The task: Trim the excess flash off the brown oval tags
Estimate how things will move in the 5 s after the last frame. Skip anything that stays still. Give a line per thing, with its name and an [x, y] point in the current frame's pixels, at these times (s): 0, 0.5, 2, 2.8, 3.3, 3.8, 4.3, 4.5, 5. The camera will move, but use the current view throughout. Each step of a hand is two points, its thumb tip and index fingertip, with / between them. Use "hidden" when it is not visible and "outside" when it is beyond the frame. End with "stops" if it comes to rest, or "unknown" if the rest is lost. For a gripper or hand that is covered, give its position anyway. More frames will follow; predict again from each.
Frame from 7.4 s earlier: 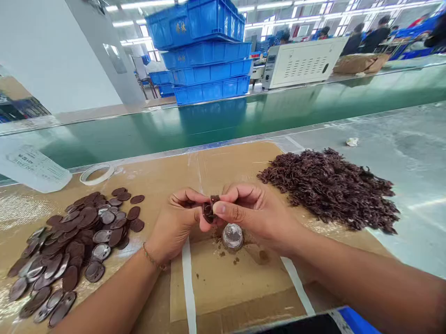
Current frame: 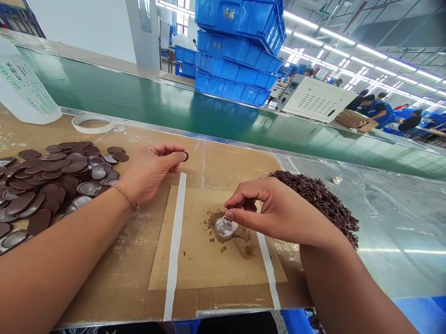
brown oval tag: [184, 156] hidden [194, 156] [219, 175] [226, 185] [211, 166] [211, 167] [214, 170] [224, 184]
spiky brown plastic piece: [227, 217] [227, 215] [229, 212] [257, 185] [246, 180] [246, 187] [246, 192] [246, 194] [252, 180]
left hand: [189, 156]/[185, 152] [188, 155]/[181, 149] [206, 167]/[201, 151] [226, 189]/[223, 164] [233, 200]/[232, 174] [218, 175]/[215, 158] [218, 177]/[215, 160] [221, 181]/[218, 160] [232, 196]/[232, 174]
right hand: [228, 213]/[228, 216] [229, 211]/[230, 215] [233, 213]/[230, 214] [257, 173]/[252, 175] [247, 176]/[243, 174] [231, 214]/[229, 217] [232, 212]/[229, 219] [241, 185]/[239, 188] [251, 175]/[253, 168]

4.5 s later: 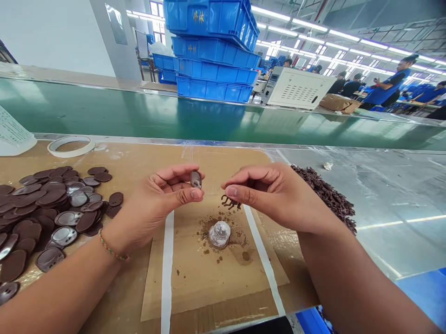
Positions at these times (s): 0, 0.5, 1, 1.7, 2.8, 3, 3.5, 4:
brown oval tag: [196, 180] [207, 193] [210, 196] [208, 199] [203, 202] [204, 202] [205, 203] [206, 198]
spiky brown plastic piece: [231, 201] [229, 188] [219, 197] hidden hidden hidden hidden hidden
left hand: [204, 191]/[200, 168] [216, 206]/[214, 181] [218, 208]/[219, 185] [217, 207]/[216, 194] [217, 205]/[202, 202] [215, 202]/[201, 203] [217, 201]/[202, 201] [213, 205]/[206, 197]
right hand: [223, 192]/[223, 195] [228, 183]/[229, 176] [216, 193]/[214, 188] [206, 197]/[211, 198] [205, 192]/[209, 203] [206, 193]/[213, 206] [207, 194]/[212, 206] [210, 193]/[208, 204]

